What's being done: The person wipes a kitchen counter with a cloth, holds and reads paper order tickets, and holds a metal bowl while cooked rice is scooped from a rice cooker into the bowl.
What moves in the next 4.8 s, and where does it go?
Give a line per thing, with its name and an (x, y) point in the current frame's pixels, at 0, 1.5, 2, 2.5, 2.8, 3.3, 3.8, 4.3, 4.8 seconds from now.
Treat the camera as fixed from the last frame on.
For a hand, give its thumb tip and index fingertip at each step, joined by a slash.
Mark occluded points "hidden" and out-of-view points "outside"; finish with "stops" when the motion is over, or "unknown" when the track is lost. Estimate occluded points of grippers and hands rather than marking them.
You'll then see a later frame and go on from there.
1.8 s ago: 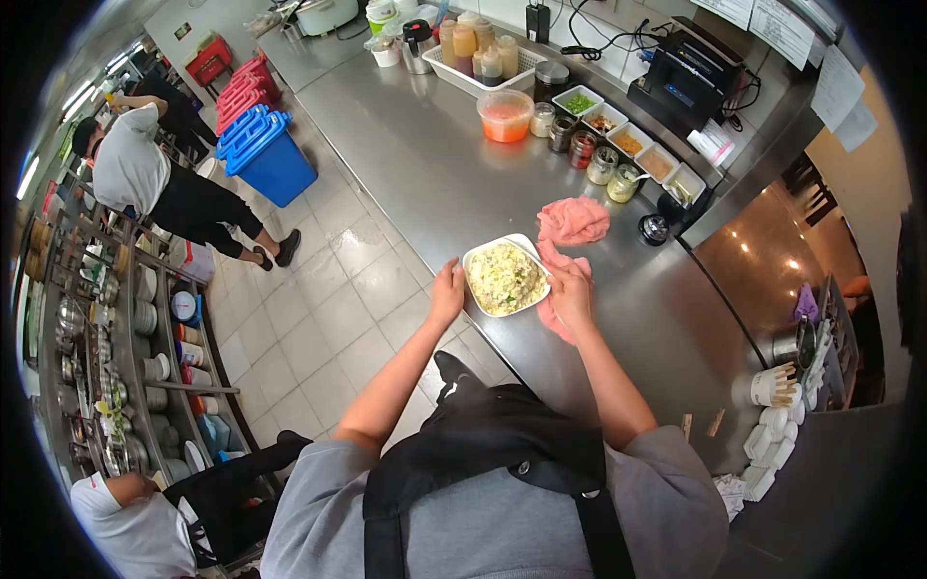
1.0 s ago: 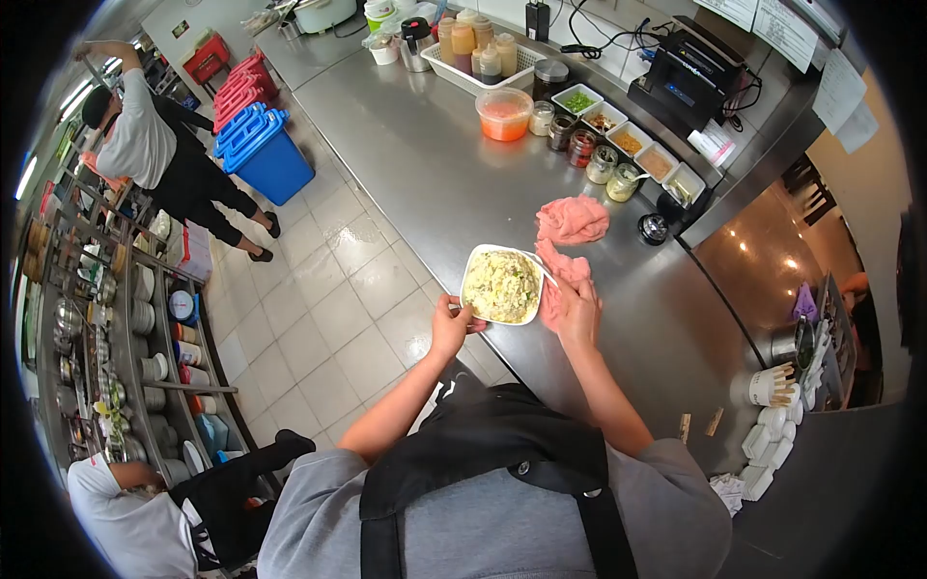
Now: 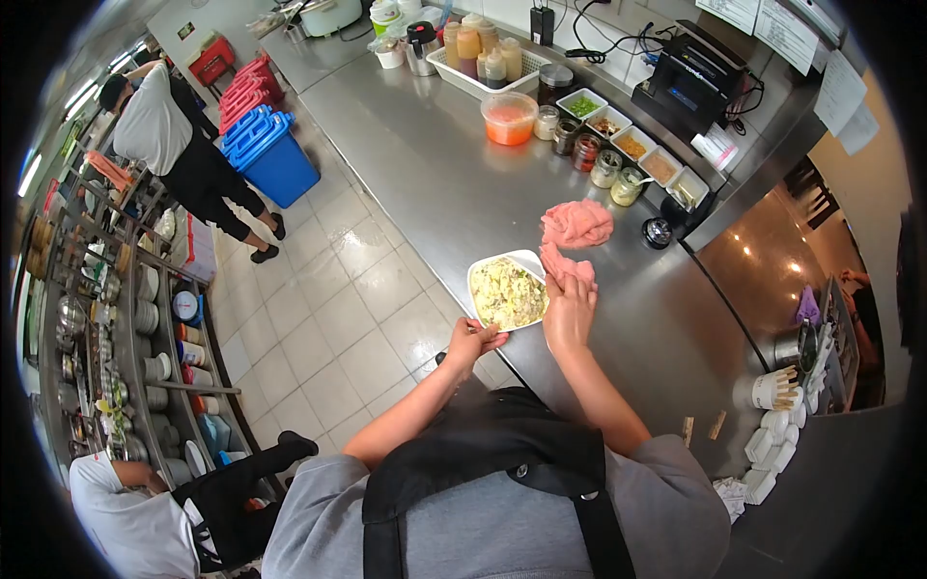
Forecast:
white plastic rice paddle: (532, 269) (529, 267) (527, 263) (532, 267) (532, 268) (534, 267) (537, 274) (554, 298) (685, 200)
right hand: (555, 293)/(552, 276) (549, 297)/(550, 281) (551, 293)/(551, 279) (551, 292)/(551, 279) (551, 293)/(551, 281) (553, 291)/(552, 280) (553, 299)/(555, 287) (563, 311)/(564, 296) (678, 227)/(686, 214)

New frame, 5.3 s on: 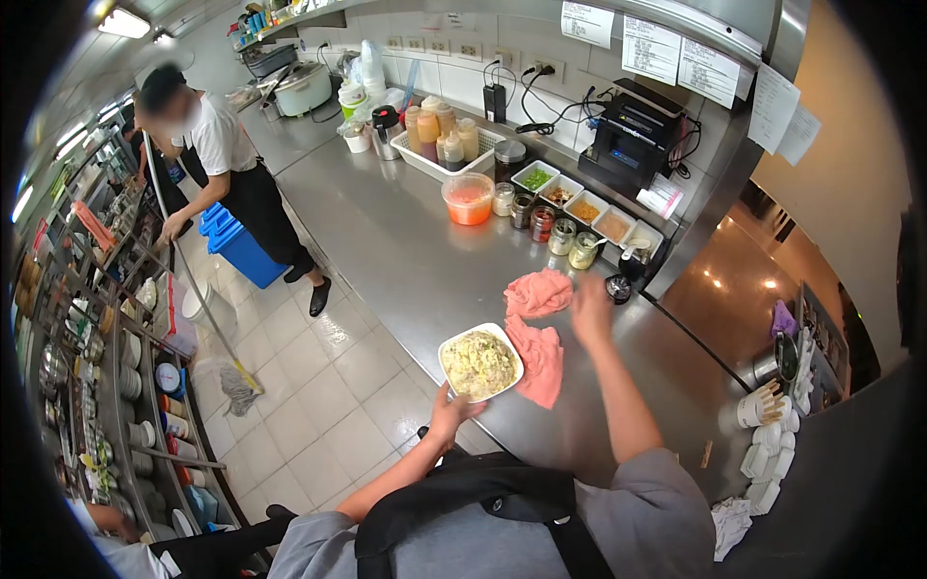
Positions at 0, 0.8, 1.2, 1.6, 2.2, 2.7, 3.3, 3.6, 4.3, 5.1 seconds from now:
white square bowl of fried rice: (479, 362) (481, 318) (482, 307) (487, 274) stops
flat pink wiping cloth: (537, 360) (537, 360) (537, 360) (537, 360) (537, 360) (478, 435) (407, 399) (378, 446) (466, 399) (383, 273)
left hand: (466, 395)/(455, 380) (383, 396)/(395, 405) (388, 522)/(405, 529) (387, 526)/(407, 528) (379, 520)/(404, 519) (336, 483)/(357, 465) (355, 546)/(370, 538) (376, 461)/(380, 452) (385, 428)/(385, 418) (362, 507)/(362, 507)
right hand: (578, 296)/(586, 276) (507, 344)/(496, 344) (493, 331)/(492, 320) (512, 306)/(512, 302) (540, 348)/(542, 334) (484, 419)/(480, 399) (440, 387)/(430, 361) (417, 423)/(401, 406) (496, 371)/(494, 354) (372, 286)/(374, 268)

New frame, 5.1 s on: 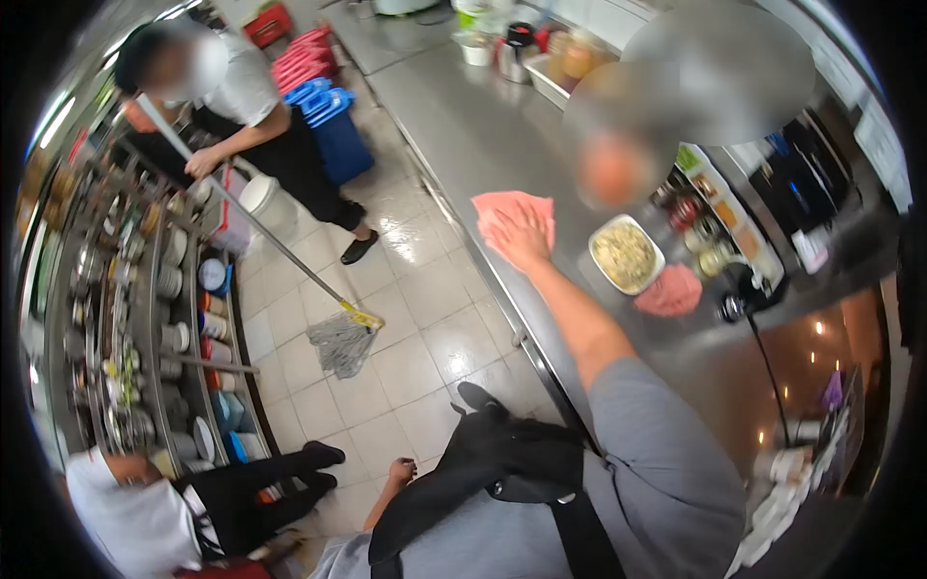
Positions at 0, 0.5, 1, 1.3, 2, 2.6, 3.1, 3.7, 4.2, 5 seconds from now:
flat pink wiping cloth: (513, 221) (697, 400) (637, 440) (725, 454) (735, 426) stops
wooden clothespin: (738, 493) (738, 493) (738, 493) (738, 493) (760, 468) (688, 513) (696, 514) (699, 517) hidden hidden
wooden clothespin: (715, 493) (715, 493) (715, 493) (715, 493) (715, 493) (687, 517) (694, 519) (693, 519) hidden hidden
white paper order ticket: hidden hidden hidden hidden hidden hidden hidden hidden (850, 217) (771, 153)
left hand: (414, 462)/(413, 460) (448, 415)/(450, 410) (544, 420)/(552, 413) (622, 437)/(637, 428) (629, 461)/(647, 455) (517, 483)/(537, 482) (498, 500)/(518, 497) (544, 468)/(565, 460) (637, 416)/(663, 402) (606, 268)/(623, 245)
right hand: (495, 234)/(500, 211) (688, 418)/(697, 394) (630, 470)/(642, 451) (717, 463)/(731, 455) (760, 470)/(762, 467) (686, 526)/(695, 522) (691, 527)/(700, 523) (693, 529)/(700, 525) (827, 350)/(831, 343) (770, 161)/(774, 133)

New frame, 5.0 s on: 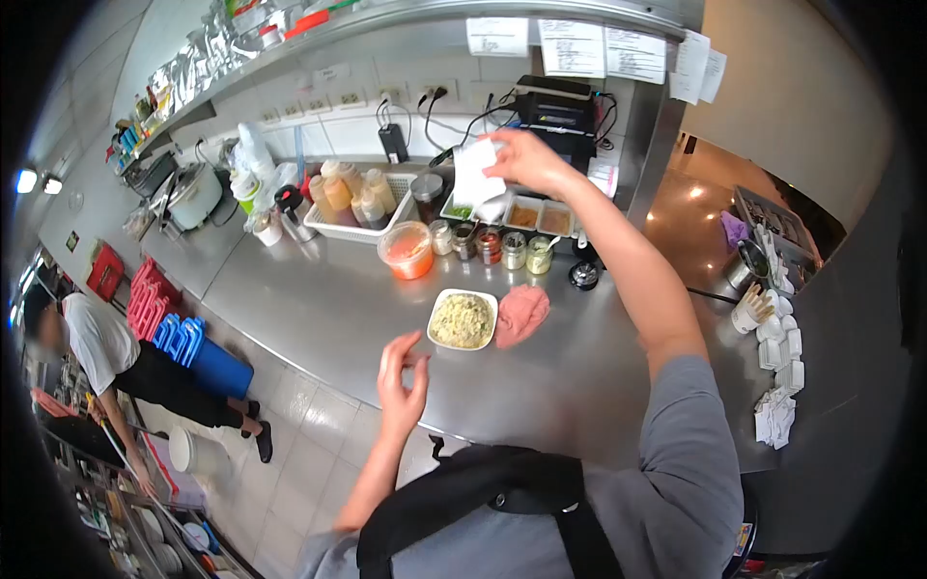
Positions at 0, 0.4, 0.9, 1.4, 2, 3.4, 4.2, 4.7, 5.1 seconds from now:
white paper order ticket: (479, 169) (423, 273) (379, 253) (413, 44) (397, 51) hidden hidden hidden hidden
white paper order ticket: (477, 177) (383, 292) (291, 290) (288, 337) (316, 414) outside outside outside outside
white paper order ticket: (478, 174) (393, 266) (328, 257) (329, 317) (326, 399) outside outside outside outside
left hand: (421, 361)/(418, 338) (444, 325)/(434, 276) (335, 269)/(306, 240) (322, 324)/(307, 300) (336, 405)/(357, 403) outside outside outside outside
right hand: (489, 171)/(481, 144) (446, 255)/(417, 228) (408, 233)/(406, 228) (453, 43)/(442, 31) (321, 393)/(295, 376) outside outside outside/(188, 575) outside/(173, 576)

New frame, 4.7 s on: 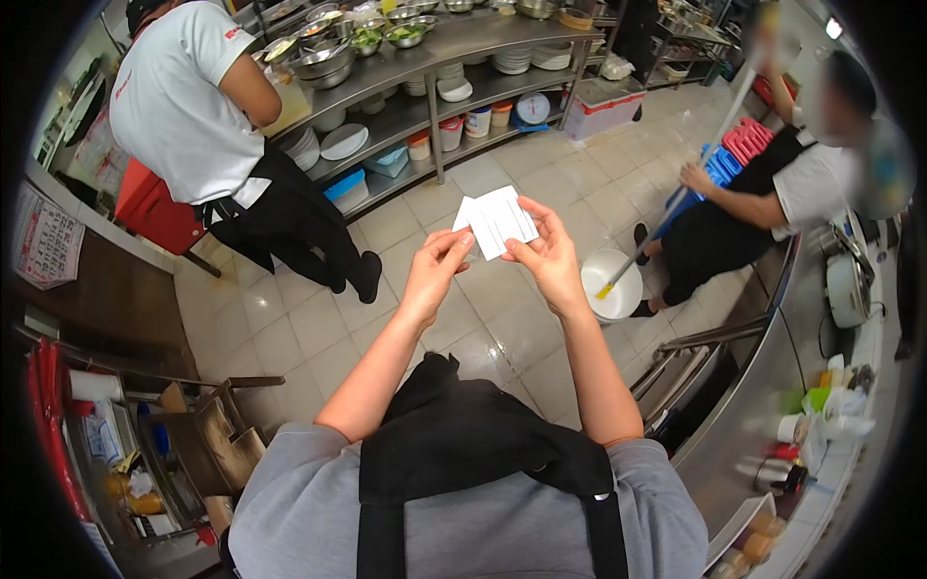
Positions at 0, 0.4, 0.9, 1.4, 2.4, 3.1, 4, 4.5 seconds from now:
white paper order ticket: (501, 221) (486, 143) (462, 75) outside hidden hidden hidden hidden
white paper order ticket: (466, 220) (466, 152) (505, 81) (488, 55) (486, 42) (526, 29) (621, 57) (701, 119)
left hand: (468, 238)/(474, 234) (464, 147)/(465, 155) (458, 76)/(457, 76) (373, 3)/outside outside outside (614, 53)/(615, 54) (687, 71)/(690, 75)
right hand: (513, 242)/(522, 201) (503, 147)/(513, 124) (518, 82)/(520, 82) (498, 52)/(499, 53) (495, 41)/(496, 41) (534, 32)/(536, 32) (627, 61)/(624, 58) (706, 123)/(704, 122)

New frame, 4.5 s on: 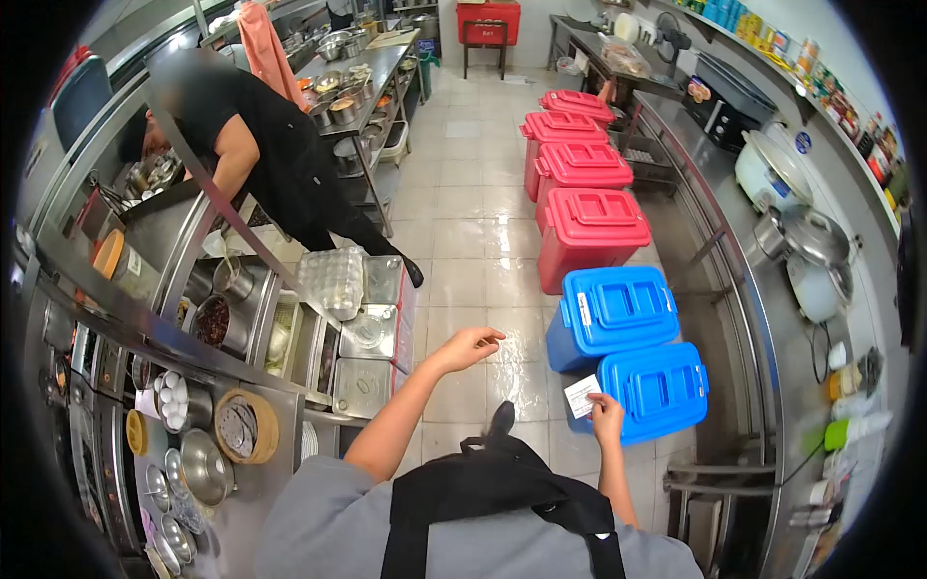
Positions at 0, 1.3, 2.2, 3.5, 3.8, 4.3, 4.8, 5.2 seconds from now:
white paper order ticket: (582, 395) (516, 97) (433, 43) hidden hidden hidden hidden hidden
left hand: (495, 347)/(502, 340) (433, 214)/(433, 221) (401, 145)/(405, 150) (431, 101)/(431, 106) (477, 121)/(476, 128) (541, 125)/(543, 130) (548, 146)/(553, 151) (552, 154)/(561, 157)
right hand: (598, 404)/(590, 395) (526, 99)/(521, 97) (440, 40)/(435, 41) (343, 15)/(339, 13) (444, 66)/(447, 66) (514, 126)/(516, 128) (485, 175)/(483, 176) (533, 210)/(536, 212)

